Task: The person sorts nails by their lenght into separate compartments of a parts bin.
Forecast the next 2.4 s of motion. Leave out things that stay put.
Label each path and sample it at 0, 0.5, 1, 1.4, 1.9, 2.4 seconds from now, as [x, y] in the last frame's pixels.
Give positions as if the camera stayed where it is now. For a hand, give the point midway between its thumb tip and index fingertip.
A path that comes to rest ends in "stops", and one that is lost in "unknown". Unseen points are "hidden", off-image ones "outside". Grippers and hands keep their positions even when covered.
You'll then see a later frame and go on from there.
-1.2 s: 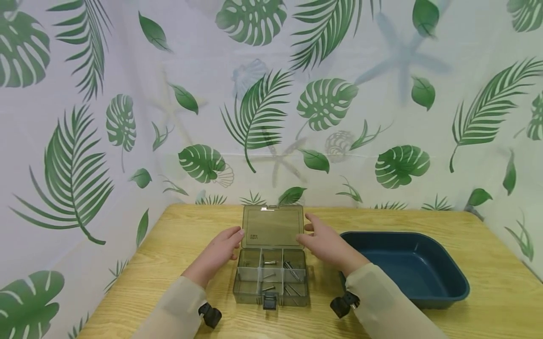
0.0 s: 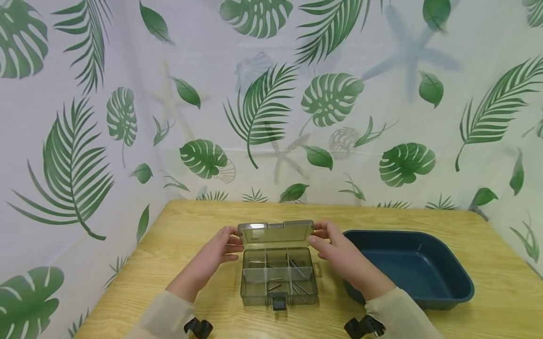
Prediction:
left hand: [248, 224] [268, 251] [279, 269] [282, 272] [285, 271] unknown
right hand: [314, 224] [302, 256] [294, 273] [291, 272] [288, 268] [289, 265]

